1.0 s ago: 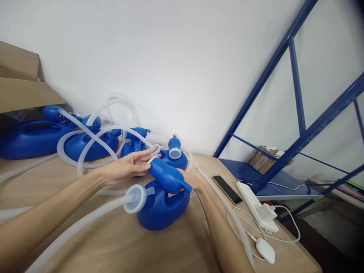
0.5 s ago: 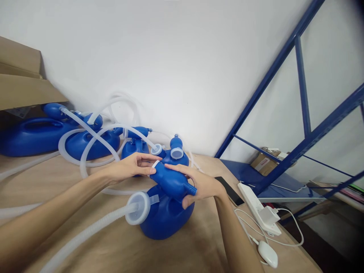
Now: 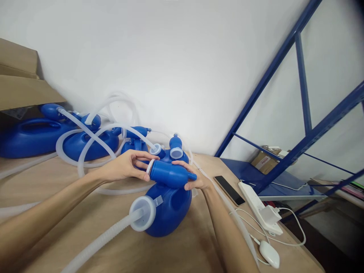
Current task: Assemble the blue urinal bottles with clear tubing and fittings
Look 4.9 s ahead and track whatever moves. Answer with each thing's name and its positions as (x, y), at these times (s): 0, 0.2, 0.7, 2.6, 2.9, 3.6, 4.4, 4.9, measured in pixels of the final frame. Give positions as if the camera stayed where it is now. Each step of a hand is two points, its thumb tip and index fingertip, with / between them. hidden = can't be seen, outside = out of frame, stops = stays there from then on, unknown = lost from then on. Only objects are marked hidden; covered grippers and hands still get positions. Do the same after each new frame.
blue urinal bottle: (168, 210) (169, 210) (168, 208) (170, 215) (172, 204) (177, 206) stops
blue funnel cup with handle: (170, 174) (171, 172) (173, 168) (197, 167) (193, 167) (172, 170) (141, 154) (149, 186)
clear plastic lid with strap: hidden hidden hidden (193, 189) hidden hidden (191, 178) (185, 172)
left hand: (152, 180)/(161, 158) (157, 179)/(163, 155) (154, 175)/(164, 155) (129, 255)/(163, 213) (121, 192)/(156, 188) (155, 193)/(167, 151) (144, 137)/(135, 126) (161, 172)/(156, 161)
right hand: (185, 191)/(170, 162) (186, 187)/(171, 160) (188, 174)/(174, 155) (201, 156)/(196, 159) unknown

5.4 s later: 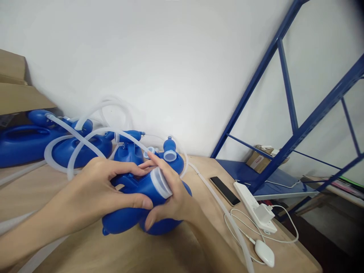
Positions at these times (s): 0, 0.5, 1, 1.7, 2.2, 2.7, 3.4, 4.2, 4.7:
blue funnel cup with handle: (132, 200) (152, 186) (149, 191) (149, 205) (152, 179) (150, 173) (151, 181) (136, 153) (142, 156)
clear plastic lid with strap: (162, 183) (187, 179) (183, 178) (186, 186) (172, 166) (174, 165) (181, 167) (153, 134) (162, 141)
left hand: (153, 195)/(147, 179) (132, 152)/(151, 165) (138, 192)/(162, 174) (147, 196)/(163, 187) (147, 189)/(155, 159) (154, 184)/(156, 150) (157, 192)/(162, 159) (152, 159)/(136, 142) (155, 167)/(145, 149)
right hand: (141, 225)/(147, 151) (163, 206)/(172, 153) (152, 202)/(167, 156) (186, 212)/(165, 170) (175, 164)/(158, 160) (181, 160)/(163, 148) (178, 167)/(161, 149) (165, 168)/(163, 166) (174, 158)/(174, 162)

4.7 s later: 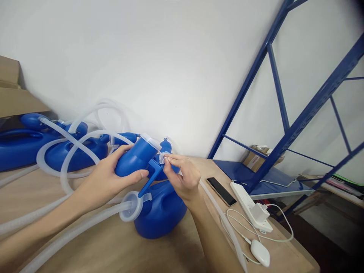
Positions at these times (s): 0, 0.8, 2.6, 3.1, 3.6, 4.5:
blue funnel cup with handle: (135, 158) (133, 157) (122, 148) (115, 144) (124, 134) (132, 135)
clear plastic lid with strap: (152, 142) (150, 140) (138, 127) (103, 122) (86, 120) (98, 128)
clear corrugated tube: (220, 211) (220, 211) (220, 211) (208, 162) (185, 151) (193, 144)
left hand: (147, 168)/(138, 151) (146, 167)/(138, 150) (134, 155)/(129, 138) (122, 150)/(102, 110) (114, 134)/(108, 118) (126, 138)/(117, 122)
right hand: (167, 159)/(165, 163) (162, 164)/(156, 164) (189, 160)/(190, 156) (205, 166)/(206, 164) (189, 153)/(180, 152) (202, 154)/(192, 140)

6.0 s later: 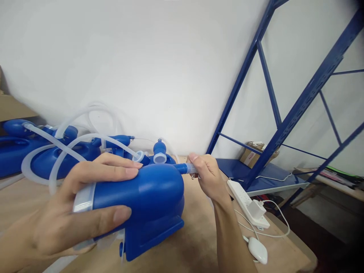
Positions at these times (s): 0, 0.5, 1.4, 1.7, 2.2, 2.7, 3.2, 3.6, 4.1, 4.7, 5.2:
blue urinal bottle: (156, 214) (156, 214) (156, 214) (156, 214) (156, 214) (156, 214) (156, 214) (159, 216) (160, 215) (163, 218) (163, 218)
blue funnel cup with handle: (142, 177) (146, 187) (139, 157) (137, 156) (138, 157) (137, 157) (141, 164) (147, 172) (152, 176) (148, 169) (144, 181)
clear plastic lid with strap: (97, 182) (94, 191) (100, 156) (96, 154) (100, 157) (98, 155) (116, 163) (135, 162) (135, 175) (126, 167) (124, 179)
clear corrugated tube: (192, 168) (190, 173) (197, 163) (193, 161) (188, 159) (187, 161) (176, 176) (167, 174) (175, 179) (177, 179) (178, 188)
right hand: (189, 152)/(195, 177) (194, 160)/(190, 183) (185, 163)/(181, 154) (175, 166)/(172, 152) (177, 159)/(170, 149) (172, 162)/(170, 152) (167, 180)/(170, 150) (167, 202)/(165, 190) (167, 198)/(162, 174) (173, 180)/(171, 182) (164, 207)/(159, 171)

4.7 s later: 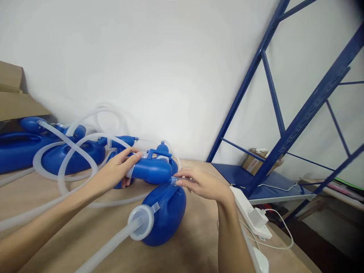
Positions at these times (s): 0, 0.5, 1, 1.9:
blue urinal bottle: (163, 215) (163, 215) (163, 215) (205, 212)
blue funnel cup with handle: (151, 170) (146, 182) (166, 178) (202, 176)
clear plastic lid with strap: (131, 166) (127, 178) (154, 172) (187, 172)
clear corrugated tube: (179, 180) (179, 189) (189, 180) (297, 258)
left hand: (145, 153)/(143, 156) (144, 162)/(144, 174) (164, 227)/(174, 193) (166, 228)/(180, 204)
right hand: (175, 182)/(173, 183) (166, 207)/(161, 172) (179, 180)/(178, 180) (216, 170)/(213, 160)

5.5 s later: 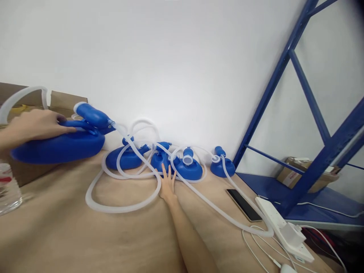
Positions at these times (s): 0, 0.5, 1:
blue urinal bottle with funnel and tube: (60, 144) (89, 174) (134, 219)
right hand: (158, 182)/(155, 170) (158, 187)/(157, 188) (232, 184)/(217, 185)

